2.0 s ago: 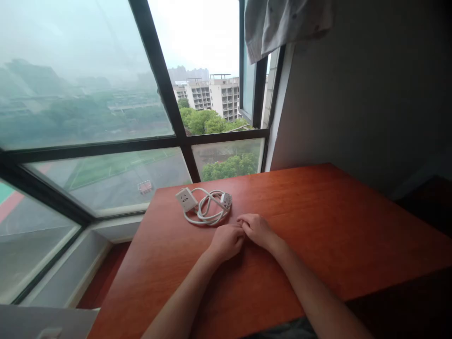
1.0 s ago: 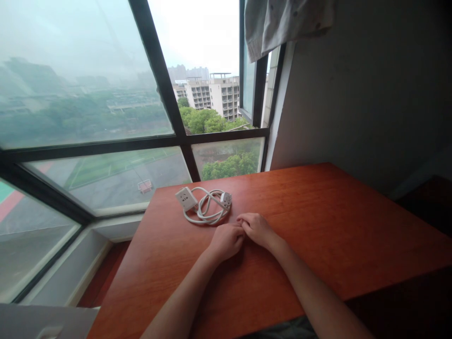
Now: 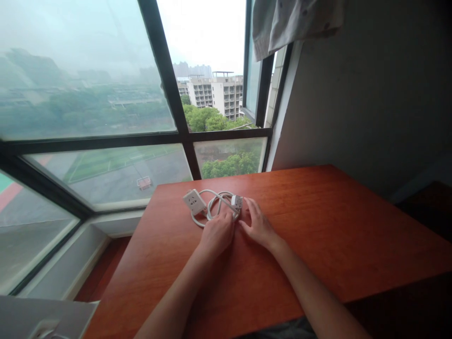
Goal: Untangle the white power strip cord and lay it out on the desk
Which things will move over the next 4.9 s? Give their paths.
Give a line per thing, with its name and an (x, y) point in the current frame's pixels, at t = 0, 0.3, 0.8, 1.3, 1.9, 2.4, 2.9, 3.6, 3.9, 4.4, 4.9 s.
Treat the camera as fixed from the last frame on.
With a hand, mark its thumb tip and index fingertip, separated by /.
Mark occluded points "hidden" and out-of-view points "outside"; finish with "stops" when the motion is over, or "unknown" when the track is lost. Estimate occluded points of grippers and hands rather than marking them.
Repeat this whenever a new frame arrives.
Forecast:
white power strip with cord and plug: (212, 204) (221, 208) (222, 208) (222, 207) (225, 206) (228, 205) (231, 208) (233, 206) (232, 207) stops
left hand: (234, 222)/(232, 222) (246, 232)/(244, 227) (242, 229)/(246, 219) (241, 229)/(245, 222) (242, 230)/(244, 229) (244, 230)/(247, 230) (246, 239)/(250, 241) (232, 225)/(233, 210) (226, 226)/(230, 218) (232, 226)/(231, 223) (223, 217)/(221, 218)
right hand: (243, 221)/(243, 198) (252, 218)/(247, 197) (250, 215)/(245, 198) (252, 212)/(244, 199) (252, 206)/(251, 199) (256, 206)/(257, 201) (252, 207)/(251, 206) (254, 207)/(251, 204) (254, 207)/(252, 203) (260, 203)/(258, 200) (246, 207)/(240, 206)

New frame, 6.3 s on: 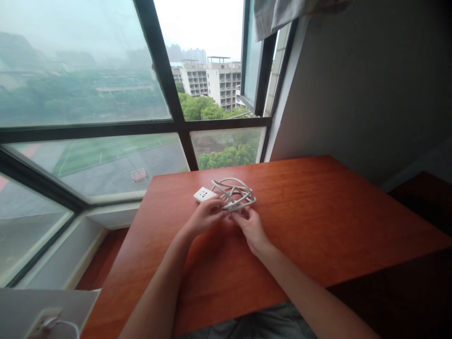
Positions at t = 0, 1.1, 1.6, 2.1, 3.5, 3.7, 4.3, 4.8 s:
white power strip with cord and plug: (229, 193) (226, 201) (220, 202) (222, 203) (232, 200) stops
left hand: (230, 212)/(230, 212) (203, 187)/(207, 189) (201, 196)/(204, 193) (209, 203)/(210, 194) (228, 188)/(227, 185) (228, 186)/(227, 183) (233, 186)/(228, 183) (230, 190)/(230, 187)
right hand: (232, 212)/(233, 204) (240, 210)/(245, 209) (267, 205)/(267, 211) (247, 186)/(249, 193) (232, 195)/(228, 187) (232, 195)/(227, 192) (231, 196)/(225, 193) (228, 193)/(229, 204)

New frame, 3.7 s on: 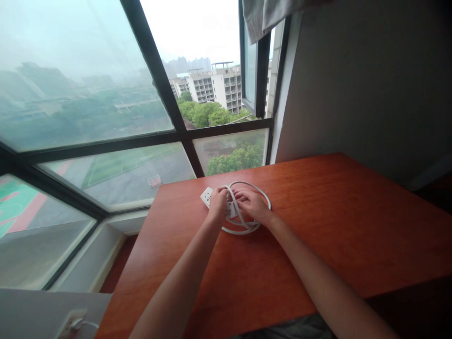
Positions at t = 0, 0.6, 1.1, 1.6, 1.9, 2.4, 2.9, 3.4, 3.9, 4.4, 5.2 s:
white power strip with cord and plug: (235, 206) (236, 207) (236, 208) (239, 209) (240, 212) (241, 213) (240, 210) (240, 210) (240, 209) (241, 211) (245, 213)
left hand: (230, 192)/(230, 189) (235, 192)/(231, 189) (232, 196)/(232, 193) (231, 201)/(227, 191) (234, 199)/(233, 196) (228, 199)/(231, 199) (216, 204)/(219, 204) (209, 216)/(211, 197) (217, 217)/(215, 208) (234, 210)/(236, 213) (238, 203)/(241, 204)
right hand: (234, 202)/(229, 199) (234, 203)/(228, 199) (230, 200)/(232, 211) (245, 185)/(243, 190) (276, 171)/(275, 173) (271, 181)/(275, 182) (271, 184)/(272, 182) (249, 205)/(245, 204) (239, 209)/(239, 198) (236, 214)/(234, 203) (242, 207)/(240, 209)

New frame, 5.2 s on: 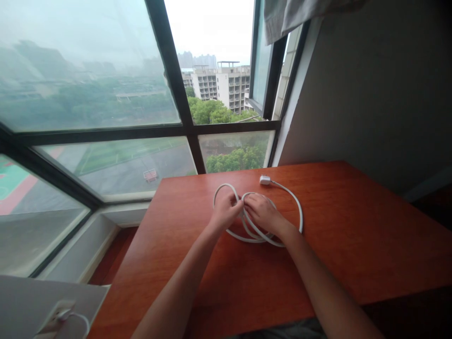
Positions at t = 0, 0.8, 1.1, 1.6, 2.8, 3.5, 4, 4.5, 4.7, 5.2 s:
left hand: (243, 201)/(245, 203) (247, 205)/(243, 191) (239, 204)/(236, 190) (250, 204)/(244, 203) (231, 219)/(230, 220) (200, 241)/(189, 261) (245, 229)/(241, 224) (266, 260)/(264, 249) (266, 254)/(265, 253) (267, 229)/(270, 229)
right hand: (246, 206)/(243, 208) (249, 205)/(244, 206) (267, 200)/(263, 202) (265, 198)/(262, 198) (293, 187)/(290, 186) (273, 194)/(272, 195) (275, 197)/(273, 197) (275, 201)/(277, 210) (279, 201)/(281, 207) (305, 190)/(303, 187)

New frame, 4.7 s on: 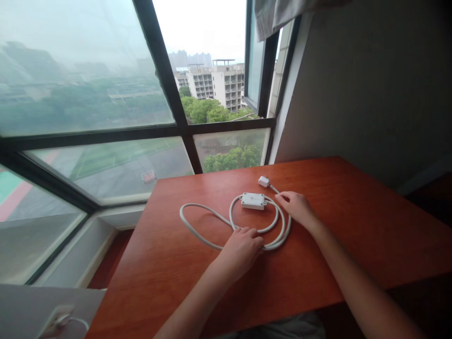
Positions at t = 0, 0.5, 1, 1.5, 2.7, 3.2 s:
white power strip with cord and plug: (242, 215) (244, 214) (240, 212) (235, 214) (236, 223) (249, 225)
left hand: (263, 252)/(261, 251) (262, 227)/(266, 227) (209, 179)/(211, 180) (200, 188)/(200, 192) (211, 226)/(213, 219) (200, 226)/(203, 219)
right hand: (275, 199)/(277, 204) (299, 187)/(297, 184) (255, 164)/(253, 156) (241, 168)/(239, 168) (251, 202)/(256, 193) (312, 198)/(313, 193)

